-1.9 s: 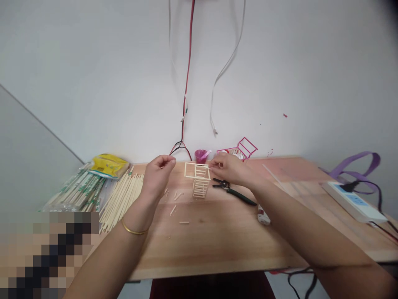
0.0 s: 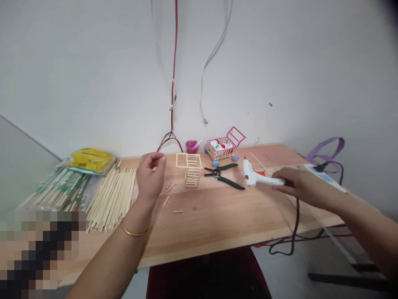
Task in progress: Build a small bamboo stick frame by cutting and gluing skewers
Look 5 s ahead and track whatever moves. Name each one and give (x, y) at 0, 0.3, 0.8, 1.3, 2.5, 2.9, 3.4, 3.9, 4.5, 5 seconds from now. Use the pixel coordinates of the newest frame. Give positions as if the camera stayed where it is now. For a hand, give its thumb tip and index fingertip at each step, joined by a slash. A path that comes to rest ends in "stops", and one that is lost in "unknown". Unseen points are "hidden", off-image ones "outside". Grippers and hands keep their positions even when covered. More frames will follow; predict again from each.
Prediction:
white hot glue gun: (255, 177) (224, 173) (216, 183) (235, 182) stops
left hand: (164, 157)/(163, 156) (162, 158)/(161, 158) (168, 160)/(168, 159) (170, 162)/(170, 161) (178, 162)/(185, 162) (181, 162)/(188, 162) (182, 162)/(191, 162) (183, 163)/(190, 164) (182, 163)/(189, 164) (183, 164)/(192, 167)
right hand: (273, 185)/(272, 183) (240, 173)/(236, 172) (231, 187)/(226, 183) (250, 189)/(246, 183) (197, 158)/(197, 161) (193, 158)/(196, 162) (191, 158)/(195, 162) unknown

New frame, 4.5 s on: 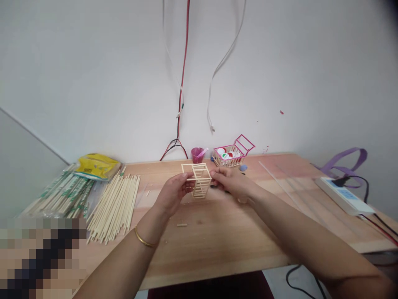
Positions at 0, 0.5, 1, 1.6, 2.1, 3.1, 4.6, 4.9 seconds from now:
bamboo stick frame: (199, 180) (200, 184) (203, 194) (207, 197) (207, 197) (207, 198) (203, 195) (204, 195)
left hand: (188, 174)/(195, 175) (189, 175)/(198, 178) (179, 167)/(177, 166) (207, 188)/(208, 186) (209, 186)/(206, 191) (209, 186)/(207, 189) (182, 169)/(181, 169) (188, 173)/(190, 175)
right hand: (208, 172)/(211, 178) (210, 178)/(215, 186) (214, 193)/(217, 201) (214, 196)/(218, 205) (213, 198)/(218, 207) (213, 196)/(217, 207) (213, 197)/(218, 207) (214, 196)/(216, 204)

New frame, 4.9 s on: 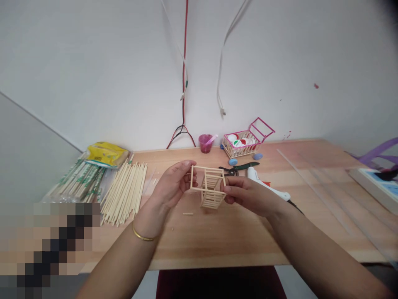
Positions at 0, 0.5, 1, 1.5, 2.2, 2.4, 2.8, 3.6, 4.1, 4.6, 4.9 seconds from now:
short bamboo piece: hidden hidden hidden hidden (207, 163) (208, 162) (216, 164) (213, 160) (209, 171) stops
left hand: (191, 163)/(195, 165) (196, 169)/(194, 164) (191, 165)/(192, 164) (186, 163)/(186, 163) (204, 164)/(211, 169) (202, 164)/(204, 173) (195, 159)/(202, 165) (198, 169)/(200, 178) (200, 168)/(202, 175) stops
right hand: (222, 188)/(224, 196) (224, 186)/(224, 193) (228, 176)/(227, 176) (214, 177)/(215, 179) (213, 163)/(212, 171) (214, 162)/(214, 172) (224, 164)/(225, 175) (218, 162)/(218, 167) (217, 168)/(215, 172) stops

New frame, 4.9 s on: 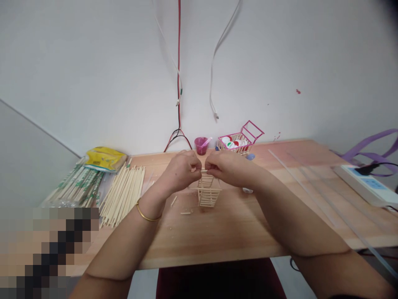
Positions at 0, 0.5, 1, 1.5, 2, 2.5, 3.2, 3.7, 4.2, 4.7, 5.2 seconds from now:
bamboo stick frame: (208, 189) (208, 189) (209, 189) (210, 188) (210, 187) (213, 185) (215, 183) (209, 178) stops
short bamboo piece: (204, 171) (204, 171) (205, 172) (205, 170) (206, 169) (207, 167) (207, 165) (205, 160) (203, 160) hidden hidden
left hand: (197, 169)/(200, 174) (196, 169)/(198, 175) (198, 170)/(199, 175) (197, 168)/(200, 174) (199, 168)/(200, 174) (200, 168)/(201, 172) (199, 166)/(202, 170) (198, 162)/(201, 166) (197, 161)/(200, 166) (197, 163)/(200, 167) (194, 158)/(196, 163)
right hand: (210, 168)/(210, 173) (210, 168)/(209, 171) (210, 169)/(208, 173) (210, 167)/(211, 171) (210, 166)/(212, 170) (212, 163)/(213, 168) (213, 163)/(214, 166) (213, 161)/(213, 163) (210, 160)/(212, 163) stops

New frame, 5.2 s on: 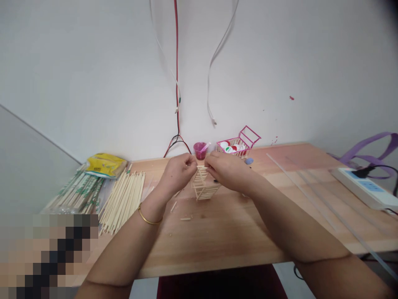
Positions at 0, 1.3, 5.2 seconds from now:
white hot glue gun: hidden (247, 195) (238, 167)
left hand: (193, 164)/(196, 168) (206, 168)/(208, 167) (199, 157)/(196, 159)
right hand: (208, 167)/(209, 168) (213, 164)/(209, 164) (226, 182)/(227, 177)

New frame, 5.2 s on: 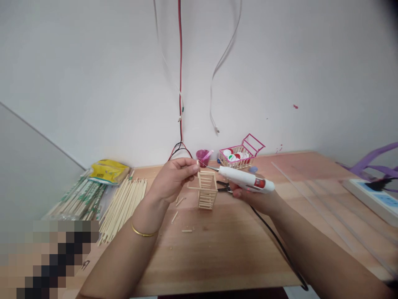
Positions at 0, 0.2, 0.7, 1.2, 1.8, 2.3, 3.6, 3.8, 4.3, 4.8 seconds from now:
white hot glue gun: (241, 178) (239, 186) (237, 186) (236, 185) (262, 191) (257, 207) stops
short bamboo piece: (198, 164) (197, 170) (198, 170) (199, 171) (194, 169) (209, 181) (209, 181) (206, 179) (210, 166) (213, 169)
left hand: (202, 167)/(198, 169) (198, 163)/(195, 169) (200, 163)/(197, 169) (200, 164)/(197, 171) (197, 167)/(190, 163) (214, 188)/(202, 176) (205, 185)/(203, 178) (205, 185)/(203, 176) (183, 193)/(187, 152) (210, 199)/(210, 174)
right hand: (229, 193)/(231, 187) (224, 199)/(235, 196) (222, 198)/(236, 197) (221, 196)/(235, 195) (260, 200)/(265, 198) (252, 192)/(245, 190) (211, 182)/(208, 181) (208, 180)/(206, 181) (215, 167)/(215, 168) (218, 169)/(217, 172)

